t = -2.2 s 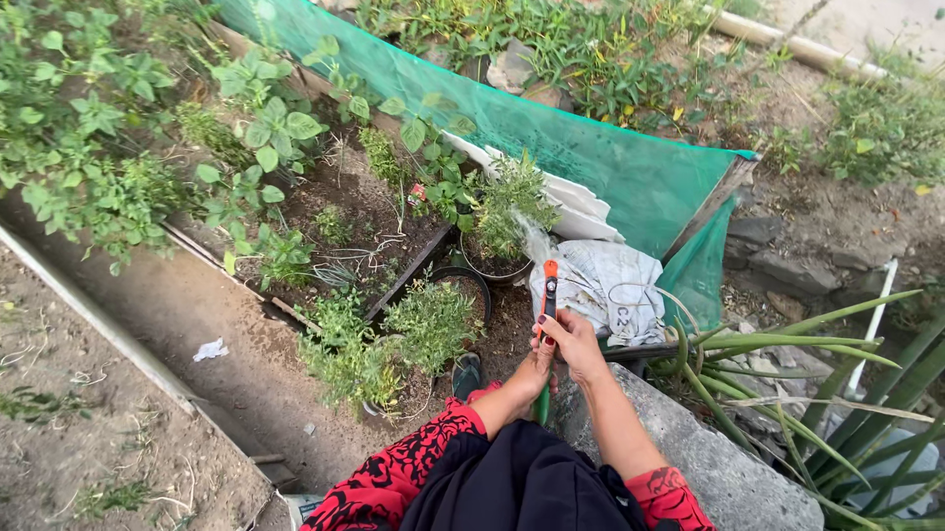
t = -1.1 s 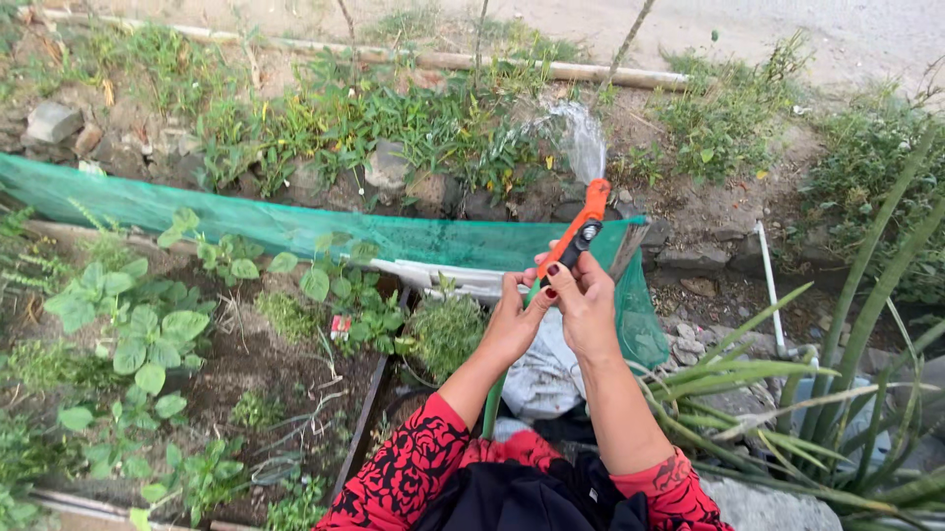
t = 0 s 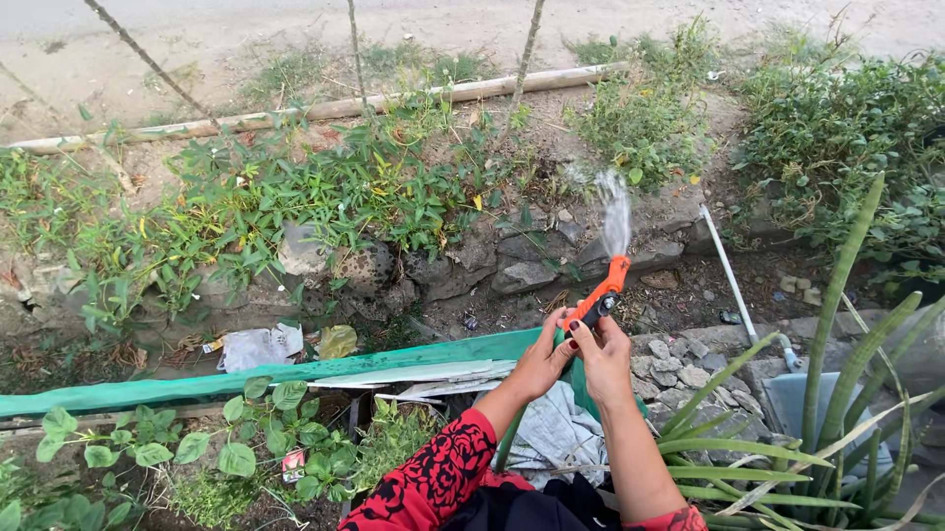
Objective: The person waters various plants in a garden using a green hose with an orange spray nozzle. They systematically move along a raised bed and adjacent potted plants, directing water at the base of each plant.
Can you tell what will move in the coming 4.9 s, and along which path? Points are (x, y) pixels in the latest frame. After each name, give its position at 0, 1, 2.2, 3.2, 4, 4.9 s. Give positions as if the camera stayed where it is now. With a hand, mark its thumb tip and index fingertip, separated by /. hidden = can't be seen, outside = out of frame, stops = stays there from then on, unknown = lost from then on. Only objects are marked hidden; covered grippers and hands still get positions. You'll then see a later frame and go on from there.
green hose with orange spray nozzle: (602, 298) (515, 284) (503, 286) (444, 268) (403, 254) (424, 277)
left hand: (576, 343)/(560, 307) (517, 332)/(496, 299) (509, 334)/(486, 307) (458, 320)/(427, 295) (419, 300)/(404, 275) (435, 321)/(431, 299)
right hand: (577, 325)/(579, 310) (509, 317)/(505, 307) (502, 320)/(498, 311) (443, 307)/(438, 297) (403, 292)/(400, 278) (425, 311)/(422, 302)

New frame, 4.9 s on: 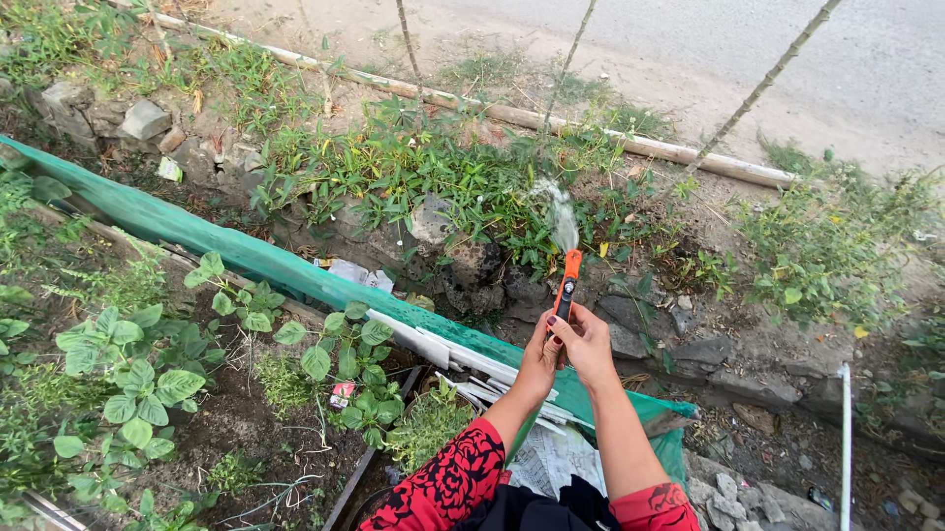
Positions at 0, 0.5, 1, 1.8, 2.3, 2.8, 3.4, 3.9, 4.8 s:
green hose with orange spray nozzle: (567, 288) (572, 294) (603, 310) (695, 339) (727, 367) (724, 367) (704, 359) (645, 342) (600, 333)
left hand: (562, 331)/(562, 310) (565, 339)/(565, 316) (592, 355)/(594, 333) (659, 378)/(667, 350) (683, 402)/(694, 374) (680, 403)/(693, 378) (668, 398)/(677, 372) (624, 390)/(626, 361) (590, 384)/(590, 358)
right hand: (554, 319)/(553, 309) (557, 326)/(556, 315) (584, 340)/(584, 329) (659, 364)/(661, 355) (684, 387)/(690, 376) (682, 386)/(687, 376) (667, 380)/(672, 368) (618, 370)/(620, 358) (583, 366)/(583, 354)

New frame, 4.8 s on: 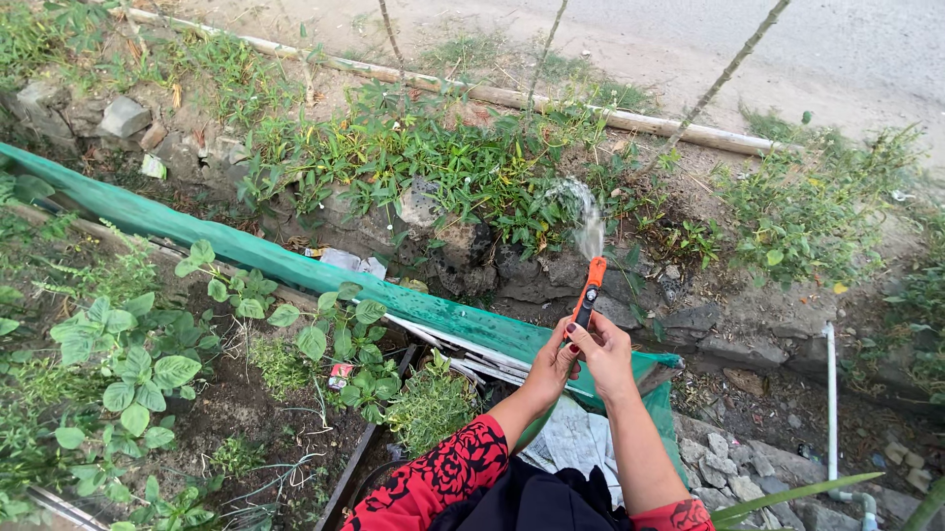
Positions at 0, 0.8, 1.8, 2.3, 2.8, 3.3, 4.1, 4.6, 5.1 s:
green hose with orange spray nozzle: (589, 294) (549, 271) (502, 240) (436, 208) (367, 168) (354, 159) (370, 160) (363, 163) (357, 165)
left hand: (580, 342)/(580, 319) (548, 319)/(541, 294) (510, 288)/(498, 264) (444, 256)/(435, 231) (377, 212)/(369, 191) (366, 203)/(358, 184) (380, 202)/(370, 185) (376, 204)/(366, 188) (371, 205)/(362, 188)
right hand: (573, 327)/(573, 316) (538, 307)/(537, 294) (498, 277)/(495, 266) (432, 245)/(430, 231) (363, 201)/(360, 187) (348, 190)/(346, 179) (364, 190)/(363, 178) (359, 191)/(357, 176) (355, 194)/(354, 181)

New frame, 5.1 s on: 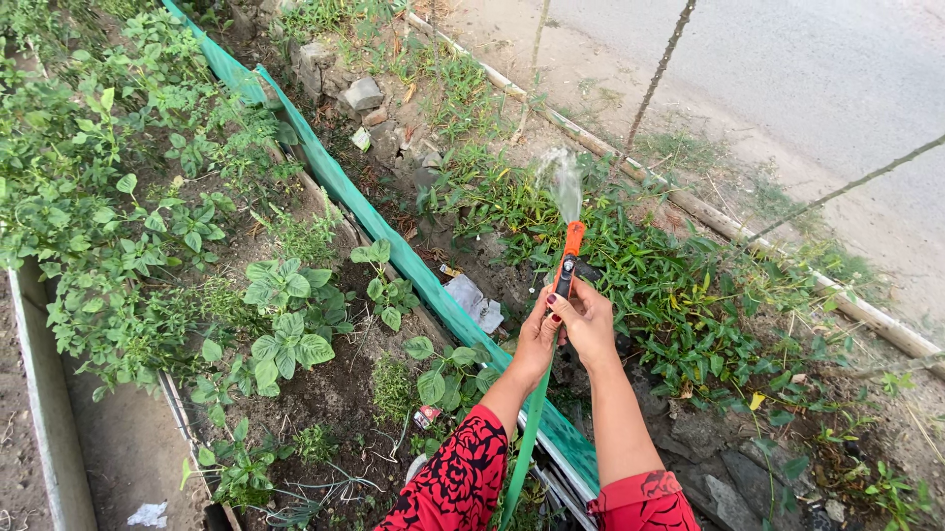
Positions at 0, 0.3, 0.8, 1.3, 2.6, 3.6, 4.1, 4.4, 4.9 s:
green hose with orange spray nozzle: (567, 265) (568, 267) (573, 270) (604, 281) (671, 315) (577, 272) (540, 247) (532, 244) (531, 242)
left hand: (560, 312)/(555, 284) (560, 312)/(557, 284) (565, 315)/(562, 288) (590, 325)/(589, 299) (647, 358)/(648, 333) (567, 316)/(565, 290) (531, 289)/(533, 265) (524, 286)/(525, 265) (524, 287)/(520, 264)
right hand: (553, 297)/(555, 280) (553, 298)/(557, 279) (558, 300)/(563, 279) (585, 309)/(588, 296) (648, 339)/(651, 327) (561, 302)/(563, 290) (524, 276)/(527, 263) (517, 273)/(520, 257) (517, 271)/(519, 261)

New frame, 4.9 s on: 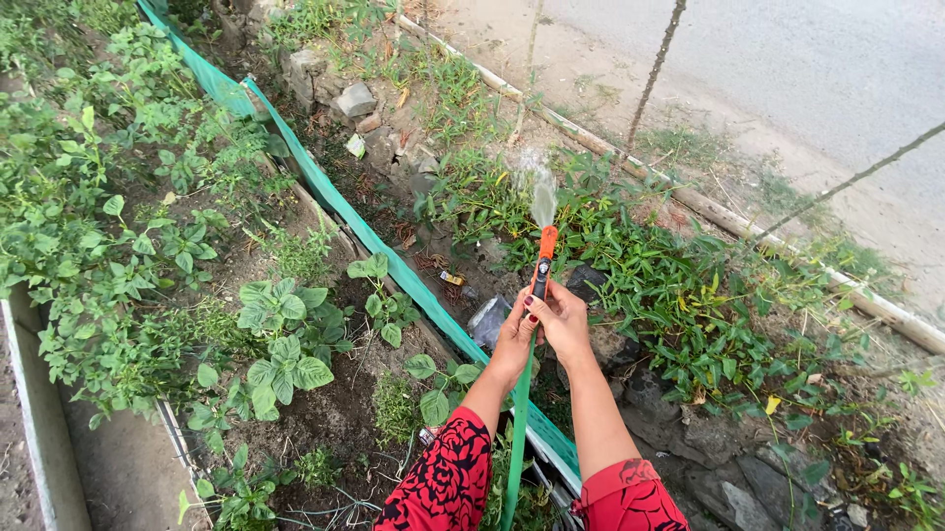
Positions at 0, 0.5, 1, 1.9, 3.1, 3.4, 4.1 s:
green hose with orange spray nozzle: (543, 265) (543, 266) (552, 271) (602, 342) (750, 420) (738, 426) (789, 503)
left hand: (537, 313)/(532, 287) (538, 312)/(532, 287) (545, 318)/(543, 292) (596, 393)/(594, 363) (723, 477)/(714, 432) (715, 489)/(698, 433) outside/(734, 528)
right hand: (530, 298)/(531, 286) (530, 299)/(532, 286) (539, 304)/(541, 288) (589, 379)/(589, 364) (735, 468)/(728, 443) (723, 473)/(720, 443) outside/(771, 521)

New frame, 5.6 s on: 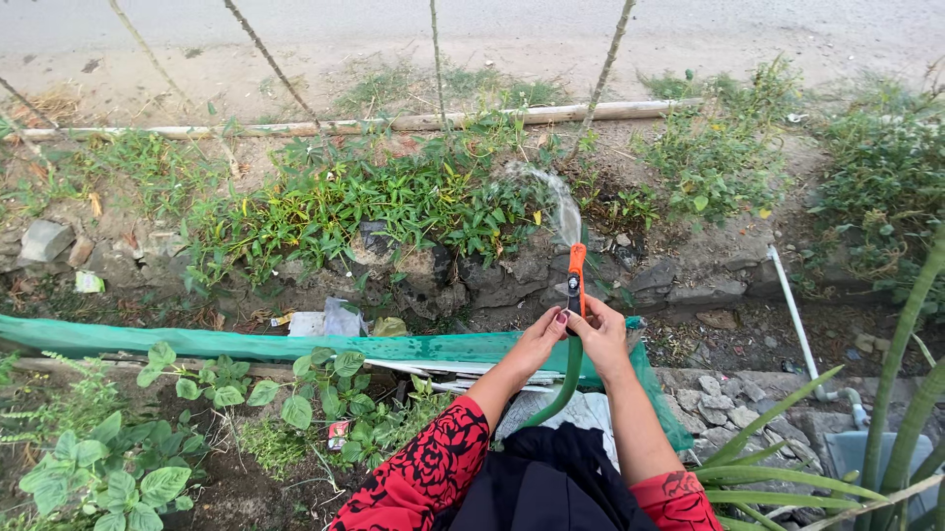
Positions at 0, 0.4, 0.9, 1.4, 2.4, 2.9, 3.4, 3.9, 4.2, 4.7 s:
green hose with orange spray nozzle: (576, 282) (590, 284) (584, 288) (574, 278) (480, 224) (471, 213) (463, 215) (460, 217) (488, 216) (518, 215)
left hand: (563, 317)/(563, 310) (579, 324)/(592, 318) (579, 338)/(585, 324) (569, 325)/(573, 309) (482, 266)/(480, 248) (472, 254)/(473, 237) (465, 256)/(466, 241) (464, 260)/(463, 244) (487, 259)/(486, 244) (512, 259)/(511, 244)
right hand: (568, 314)/(571, 296) (582, 317)/(585, 303) (573, 320)/(576, 307) (564, 311)/(563, 302) (476, 256)/(474, 246) (468, 246)/(467, 232) (459, 246)/(459, 233) (459, 250)/(458, 243) (482, 247)/(482, 244) (505, 244)/(507, 242)

